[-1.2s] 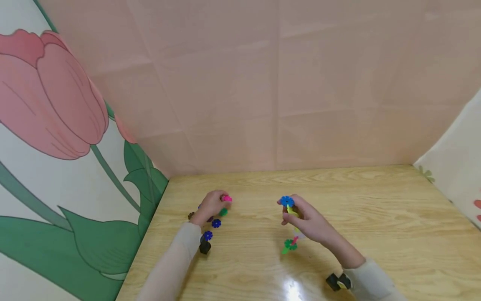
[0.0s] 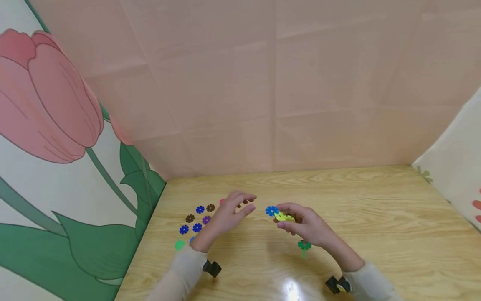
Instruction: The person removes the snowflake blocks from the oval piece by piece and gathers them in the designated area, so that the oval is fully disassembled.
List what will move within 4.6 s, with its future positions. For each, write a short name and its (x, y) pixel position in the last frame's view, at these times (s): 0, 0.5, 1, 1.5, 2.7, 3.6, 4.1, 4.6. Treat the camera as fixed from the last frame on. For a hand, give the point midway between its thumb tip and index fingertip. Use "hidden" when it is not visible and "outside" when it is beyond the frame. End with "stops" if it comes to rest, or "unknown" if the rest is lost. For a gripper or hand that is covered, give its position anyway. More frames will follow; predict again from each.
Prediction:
light blue snowflake block: (272, 211) (268, 215) (266, 217) (263, 215) (234, 211) stops
yellow snowflake block: (280, 217) (276, 220) (275, 222) (276, 221) (276, 220) (270, 222) (270, 222) (254, 222)
yellow snowflake block: (289, 218) (285, 222) (284, 223) (286, 223) (285, 222) (279, 222) (280, 222) (283, 214)
left hand: (265, 202) (278, 217) (278, 221) (275, 220) (243, 212) (282, 222) (284, 223) (267, 222)
right hand: (286, 216) (282, 223) (282, 224) (284, 226) (283, 224) (283, 228) (286, 229) (290, 219)

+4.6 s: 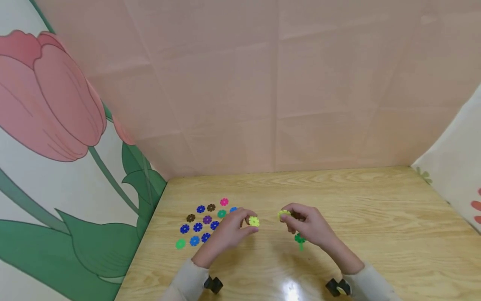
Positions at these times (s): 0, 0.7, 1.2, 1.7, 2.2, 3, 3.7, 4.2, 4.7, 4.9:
yellow snowflake block: (254, 222) (233, 225) stops
yellow snowflake block: (283, 213) (282, 213) (277, 215) (269, 219) (267, 219) (236, 222) (229, 236) (229, 237) hidden hidden
yellow snowflake block: hidden hidden (285, 220) (277, 224) (276, 224) (278, 219) (277, 220) (277, 223) (271, 225) (270, 224)
left hand: (268, 221) (245, 226) (242, 224) (276, 219) (279, 222) (246, 222) (238, 236) (239, 237) (265, 221) (274, 222)
right hand: (290, 218) (289, 217) (286, 224) (282, 227) (283, 225) (286, 221) (284, 222) (284, 225) stops

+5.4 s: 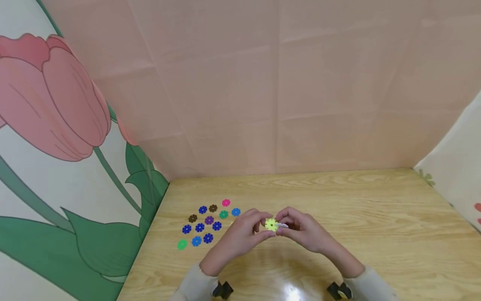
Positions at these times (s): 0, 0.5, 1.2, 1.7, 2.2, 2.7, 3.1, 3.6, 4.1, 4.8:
yellow snowflake block: (271, 224) (269, 225) (265, 225) (244, 224) (225, 243) (220, 249) stops
white snowflake block: (282, 225) (280, 225) (276, 225) (281, 215) (286, 213) (283, 212) (274, 215) (268, 222) (268, 223) (265, 213)
pink snowflake block: hidden hidden (277, 235) (285, 227) (289, 220) (286, 220) (281, 221) (277, 226) (276, 227) (279, 221)
light green snowflake block: hidden hidden hidden hidden (297, 239) (295, 240) (295, 236) (295, 231) (295, 230) (298, 225)
left hand: (283, 226) (283, 228) (279, 228) (256, 226) (237, 243) (232, 251) (239, 237) (275, 223) (281, 227) (277, 216)

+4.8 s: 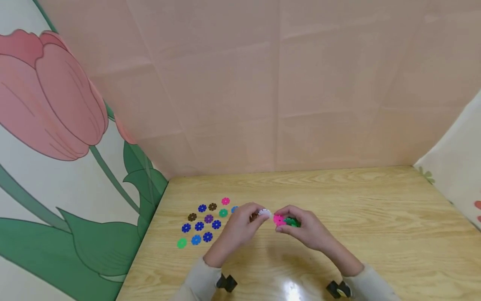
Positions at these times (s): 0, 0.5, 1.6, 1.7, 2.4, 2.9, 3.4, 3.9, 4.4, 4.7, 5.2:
white snowflake block: (265, 212) (245, 202) (248, 208) stops
pink snowflake block: (279, 220) (279, 219) (275, 215) (277, 217) (270, 220) (269, 218) (269, 221) (253, 218) (247, 221) (248, 222) (251, 224)
dark green snowflake block: (290, 221) (290, 220) (284, 217) (283, 217) (281, 220) (280, 218) (281, 220) (285, 215) (286, 214) (284, 216) (281, 222)
left hand: (276, 214) (255, 201) (267, 200) (271, 203) (283, 223) (282, 221) (283, 224) (267, 219) (259, 225) (260, 227) (261, 218)

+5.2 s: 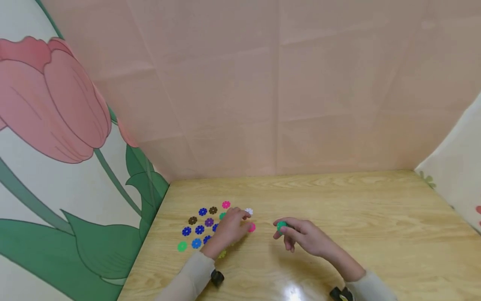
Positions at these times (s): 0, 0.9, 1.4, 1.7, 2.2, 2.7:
dark green snowflake block: (281, 226) (271, 231) (268, 234) (263, 236) (249, 242) (248, 241)
light green snowflake block: hidden (281, 231) (276, 232) (270, 234) (268, 223) (263, 220)
left hand: (262, 221) (280, 231) (279, 235) (273, 237) (260, 241) (257, 242)
right hand: (286, 226) (284, 232) (283, 238) (278, 239) (276, 228) (272, 222)

